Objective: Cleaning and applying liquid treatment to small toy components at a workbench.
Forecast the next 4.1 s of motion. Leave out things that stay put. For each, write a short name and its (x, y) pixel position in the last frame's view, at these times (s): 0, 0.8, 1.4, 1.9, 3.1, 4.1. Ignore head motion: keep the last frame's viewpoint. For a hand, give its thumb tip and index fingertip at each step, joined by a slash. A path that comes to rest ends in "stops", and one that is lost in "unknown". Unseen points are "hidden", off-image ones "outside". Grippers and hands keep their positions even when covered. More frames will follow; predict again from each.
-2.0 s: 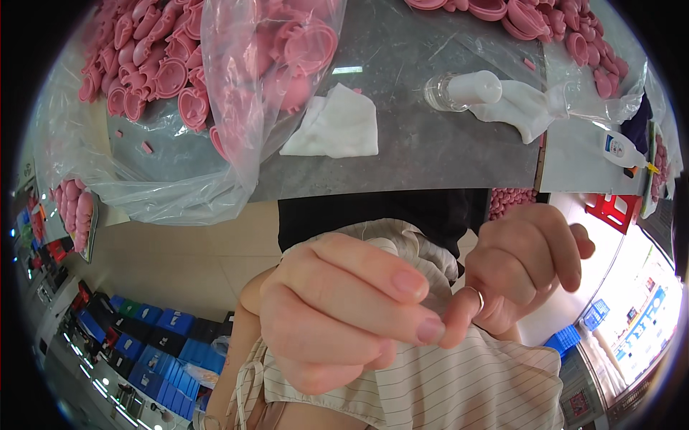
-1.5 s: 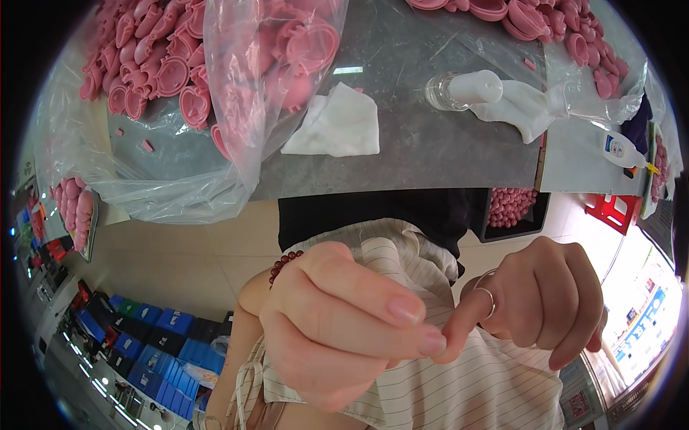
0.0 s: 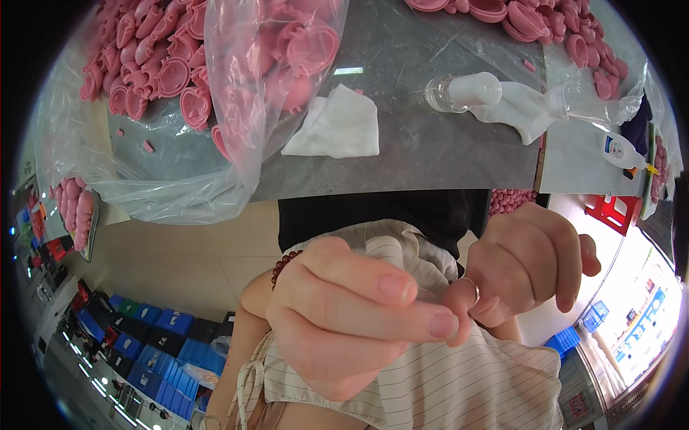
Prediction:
left hand: (444, 295)/(390, 339) (442, 297)/(392, 340) (438, 292)/(397, 335) (455, 291)/(401, 334) (448, 296)/(410, 329) (366, 326)/(293, 280)
right hand: (597, 261)/(563, 301) (601, 251)/(570, 296) (602, 252)/(568, 295) (598, 246)/(572, 290) (594, 229)/(569, 276) (579, 185)/(558, 163)

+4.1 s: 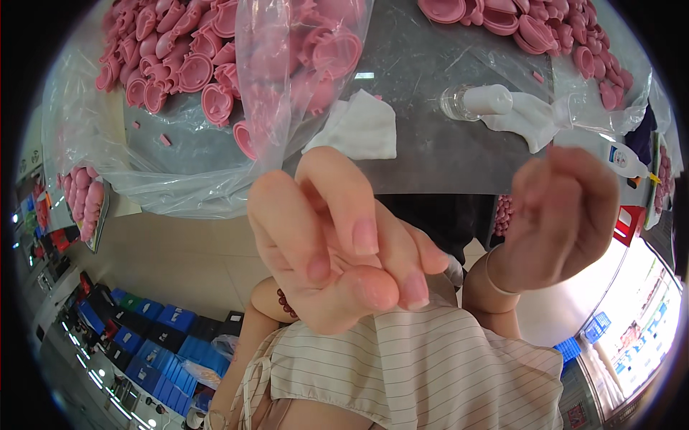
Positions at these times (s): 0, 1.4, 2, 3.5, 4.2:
white bottle cap with brush: (490, 100) (519, 309) (510, 298) (518, 307) (508, 311)
left hand: (384, 311)/(315, 269) (432, 282)/(339, 253) (433, 275)/(344, 247) (430, 281)/(360, 306) (429, 289)/(359, 307)
right hand: (578, 189)/(560, 168) (480, 351)/(556, 284) (453, 335)/(536, 273) (472, 341)/(529, 296) (463, 336)/(511, 304)

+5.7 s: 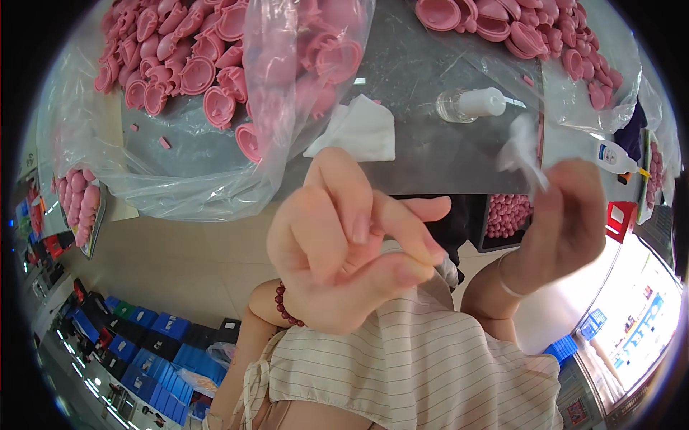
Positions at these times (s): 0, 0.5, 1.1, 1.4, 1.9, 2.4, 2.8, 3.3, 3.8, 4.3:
crumpled white wipe: (521, 150) (456, 257) (443, 195) (530, 302) (502, 291) (502, 304) (542, 166) (544, 95) (515, 104) (515, 104)
left hand: (423, 255)/(340, 262) (451, 286)/(389, 316) (475, 286)/(423, 303) (499, 275)/(428, 290) (483, 271)/(443, 289) (485, 293)/(443, 303) (493, 321)/(461, 338) (435, 287)/(375, 285) (430, 302)/(406, 318) (421, 312)/(399, 327)
right hand: (526, 184)/(537, 171) (468, 296)/(488, 282) (491, 264)/(517, 223) (546, 242)/(533, 205) (542, 261)/(542, 214) (549, 234)/(536, 217) (558, 214)/(543, 193) (561, 128)/(569, 108) (603, 244)/(587, 255) (577, 219)/(568, 241)

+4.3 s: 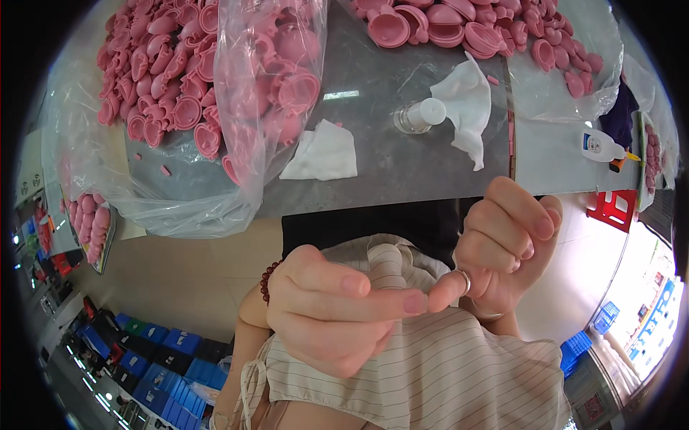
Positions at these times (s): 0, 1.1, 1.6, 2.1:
left hand: (394, 312)/(374, 326) (391, 313)/(356, 336) (396, 291)/(384, 320) (401, 281)/(392, 319)
right hand: (550, 213)/(543, 236) (570, 329)/(546, 329) (590, 274)/(567, 293) (573, 259)/(552, 277)

